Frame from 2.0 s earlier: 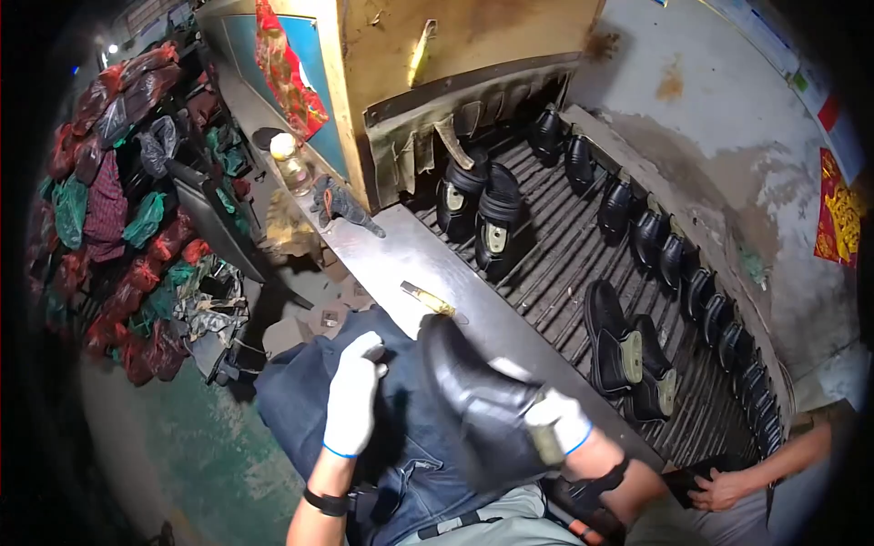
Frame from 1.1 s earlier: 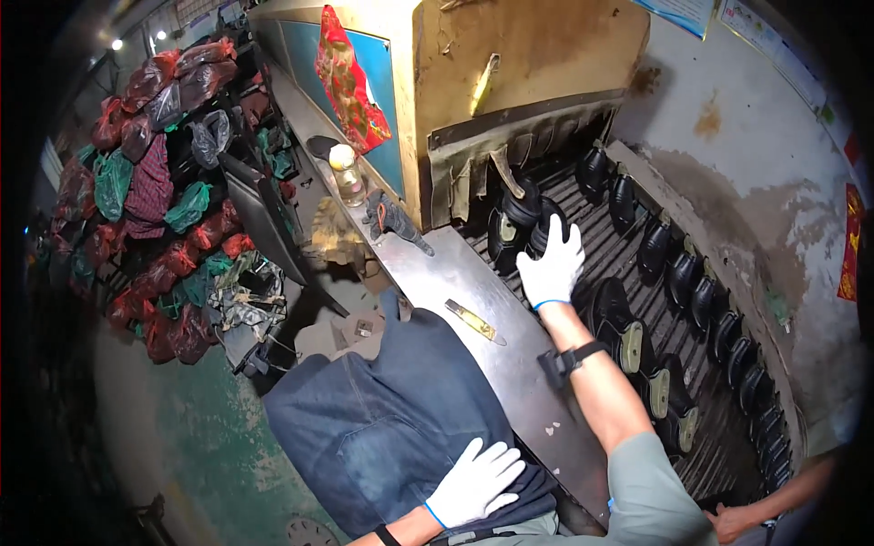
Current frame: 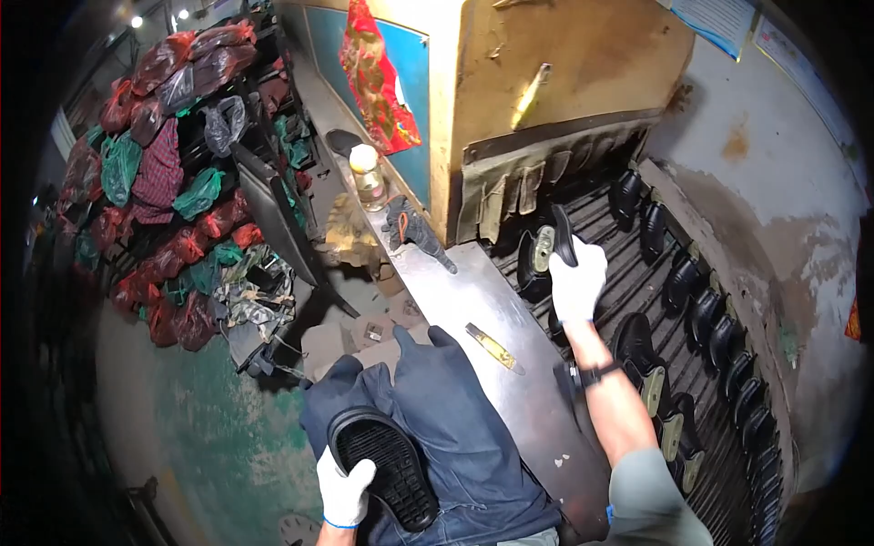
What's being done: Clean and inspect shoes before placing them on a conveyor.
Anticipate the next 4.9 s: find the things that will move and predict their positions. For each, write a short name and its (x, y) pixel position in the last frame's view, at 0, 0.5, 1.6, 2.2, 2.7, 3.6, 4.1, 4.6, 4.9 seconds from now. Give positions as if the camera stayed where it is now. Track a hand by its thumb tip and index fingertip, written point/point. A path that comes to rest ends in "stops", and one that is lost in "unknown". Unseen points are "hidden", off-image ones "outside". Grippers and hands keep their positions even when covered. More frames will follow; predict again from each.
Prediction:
black leather shoe on a last: (568, 294) (568, 294) (474, 398) (403, 466) (387, 472) (385, 461) (416, 443) (377, 451) (366, 438)
black rubber sole: (384, 467) (381, 461) (373, 477) (326, 441) (354, 438) (370, 441) (434, 481) (414, 497) (411, 488)
black rubber sole: (563, 239) (514, 352) stops
left hand: (373, 462)/(361, 433) (346, 436)/(345, 417) (339, 410)/(364, 375) (293, 402)/(347, 353) (305, 449)/(354, 369) (420, 534)/(444, 514) (461, 516)/(482, 496) (450, 533)/(454, 502) (410, 508)/(398, 477)
right hand: (552, 262)/(559, 249) (528, 408)/(544, 374) (474, 483)/(517, 379) (442, 538)/(459, 451) (443, 526)/(451, 445) (414, 474)/(389, 399) (429, 502)/(406, 471) (458, 531)/(425, 512) (449, 515)/(419, 479)

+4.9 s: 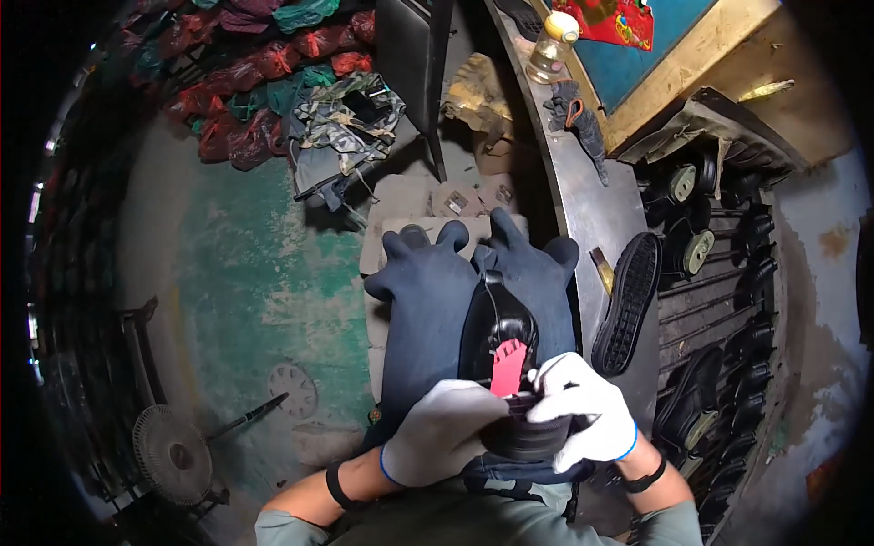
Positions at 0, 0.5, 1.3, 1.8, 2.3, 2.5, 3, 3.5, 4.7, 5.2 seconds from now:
black leather shoe on a last: (500, 348) (506, 327) (527, 403) (523, 401) (465, 415) (474, 399) (528, 436) (606, 429) (693, 387) (693, 387)
black leather shoe on a last: (686, 253) (686, 253) (686, 253) (686, 253) (686, 253) (686, 253) (686, 253) (686, 253) (716, 359) (636, 374)
black rubber sole: (526, 426) (513, 347) (476, 376) (481, 388) (456, 373) (481, 360) (489, 430) (569, 418) hidden hidden
black rubber sole: (627, 303) (627, 303) (627, 303) (627, 303) (627, 303) (627, 303) (627, 303) (627, 303) (493, 387) (501, 388)
left hand: (487, 438)/(503, 402) (488, 375)/(452, 326) (527, 493)/(530, 436) (474, 340)/(458, 300) (464, 383)/(398, 296) (461, 353)/(416, 299) (528, 404)/(528, 338) (587, 342)/(597, 318) (502, 342)/(489, 288) (518, 317)/(547, 268)
right hand: (537, 464)/(528, 414) (532, 374)/(544, 324) (588, 389)/(533, 375) (554, 421)/(531, 359) (461, 472)/(491, 371) (468, 474)/(503, 388) (557, 506)/(544, 398) (626, 475)/(615, 413) (707, 383)/(686, 338) (600, 439)/(630, 348)

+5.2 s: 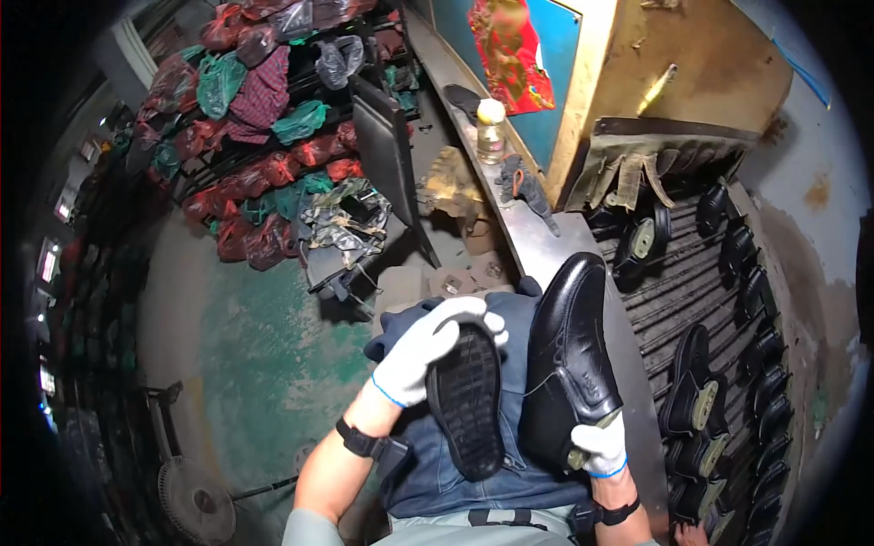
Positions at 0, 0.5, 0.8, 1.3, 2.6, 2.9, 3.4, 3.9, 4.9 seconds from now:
black leather shoe on a last: (569, 362) (509, 417) (493, 409) (486, 385) (481, 388) (462, 366) (449, 319) (455, 333) (411, 385)
black rubber sole: (467, 399) (465, 355) (476, 359) (469, 353) (504, 472) (483, 421) (462, 359) (468, 362) (436, 412)
left hand: (455, 330)/(483, 299) (441, 365)/(503, 302) (442, 369)/(506, 301) (433, 336)/(495, 300) (499, 477)/(514, 457) (465, 487)/(476, 463) (457, 395)/(442, 360) (470, 387)/(456, 357) (405, 435)/(350, 397)
right hand: (572, 437)/(590, 357) (512, 495)/(558, 403) (507, 491)/(545, 402) (505, 467)/(534, 387) (538, 519)/(502, 494) (509, 459)/(481, 438) (485, 403)/(493, 365) (477, 399)/(497, 341) (483, 447)/(487, 403)

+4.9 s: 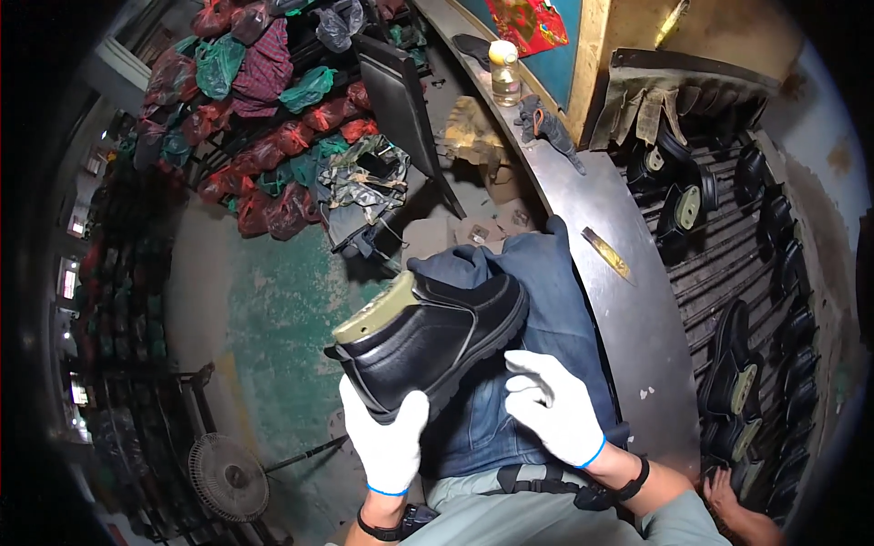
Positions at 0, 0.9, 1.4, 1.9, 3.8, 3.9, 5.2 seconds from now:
black leather shoe on a last: (426, 339) (413, 317) (528, 365) (534, 376) (723, 348) stops
black leather shoe on a last: (680, 218) (680, 218) (680, 218) (680, 218) (680, 218) (680, 218) (582, 322)
black rubber sole: (457, 369) (427, 361) (473, 358) (492, 372) hidden hidden hidden
black rubber sole: (702, 184) (702, 184) (702, 184) (702, 184) (649, 289) (627, 309) (466, 295)
left hand: (425, 394)/(368, 355) (401, 355)/(364, 322) (506, 455)/(530, 414) (488, 337)/(481, 305) (568, 329)/(571, 288) (574, 333)/(574, 284) (440, 247)/(494, 204)
right hand: (509, 406)/(513, 357) (465, 359)/(466, 350) (617, 339)/(534, 354) (571, 372)/(536, 344) (643, 323)/(653, 306) (627, 344)/(645, 321) (541, 438)/(623, 328)

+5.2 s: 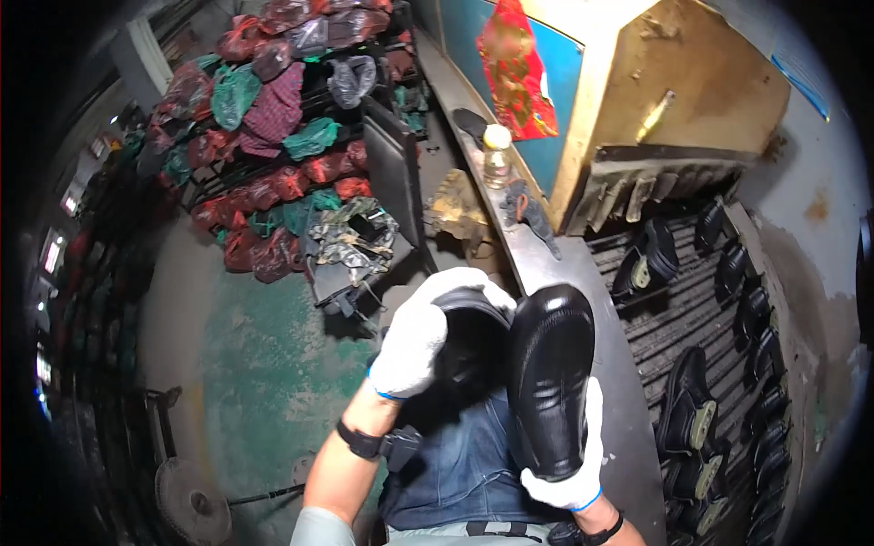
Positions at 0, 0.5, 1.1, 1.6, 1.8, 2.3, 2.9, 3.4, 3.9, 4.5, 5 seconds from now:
black leather shoe on a last: (552, 379) (485, 414) (477, 400) (493, 405) (479, 395) (483, 409) (464, 383) (477, 360) (463, 351) (455, 403) (513, 421)
black rubber sole: (462, 355) (449, 371) (452, 356) (476, 402) (468, 386) (493, 493) (457, 405) (455, 317) (456, 351) (435, 429) (480, 422)
left hand: (445, 316)/(485, 283) (429, 348)/(481, 308) (423, 353)/(489, 313) (490, 454)/(511, 344) (501, 502)/(532, 482) (498, 486)/(528, 470) (475, 461)/(480, 424) (475, 405)/(449, 384) (493, 426)/(455, 378) (484, 453)/(414, 387) (439, 380)/(434, 357)
right hand: (517, 479)/(586, 384) (505, 506)/(547, 431) (489, 480)/(519, 407) (489, 413)/(481, 370) (507, 417)/(520, 338) (532, 520)/(512, 491) (526, 476)/(503, 434) (503, 401)/(509, 373) (491, 416)/(508, 371) (538, 437)/(527, 391) (563, 433)/(520, 420)

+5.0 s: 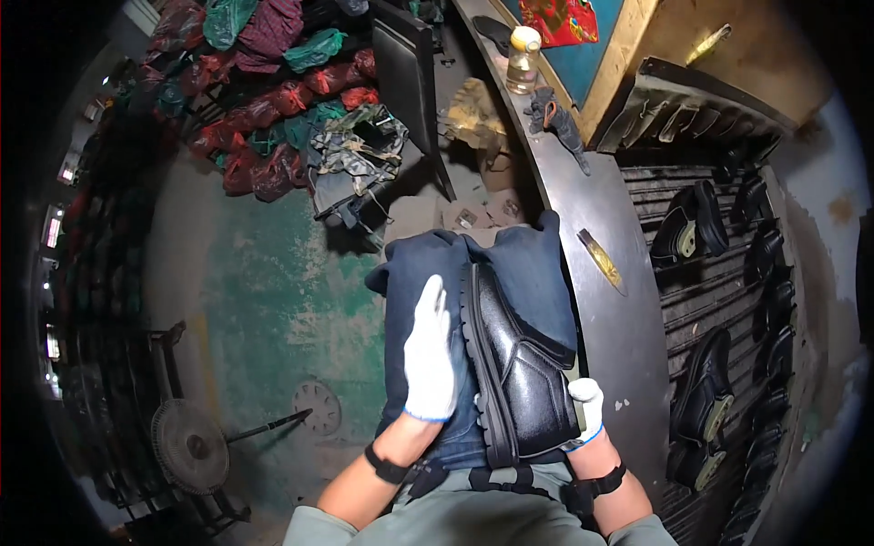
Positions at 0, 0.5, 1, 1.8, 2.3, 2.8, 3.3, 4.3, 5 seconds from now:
black leather shoe on a last: (522, 369) (504, 355) (425, 379) (526, 399) (702, 370) (707, 361) stops
black leather shoe on a last: (676, 238) (676, 238) (676, 238) (676, 238) (676, 238) (676, 238) (698, 259) (515, 364) (466, 360)
black rubber sole: (483, 369) (466, 351) (422, 351) (480, 403) (679, 363) hidden hidden hidden hidden
black rubber sole: (710, 218) (710, 218) (710, 218) (710, 218) (710, 218) (657, 245) (490, 363) (427, 306) (449, 299)
left hand: (440, 310)/(437, 281) (474, 326)/(455, 283) (418, 365)/(396, 296) (480, 278)/(498, 285) (564, 339)/(575, 326) (534, 311)/(552, 285) (478, 338)/(464, 270) (388, 239)/(476, 212) (403, 289)/(502, 226)
right hand: (575, 387)/(529, 364) (530, 437)/(532, 346) (433, 470)/(434, 376) (577, 452)/(534, 366) (710, 387)/(716, 368) (634, 322)/(648, 293) (685, 270)/(697, 265) (509, 461)/(579, 359) (493, 452)/(534, 360)

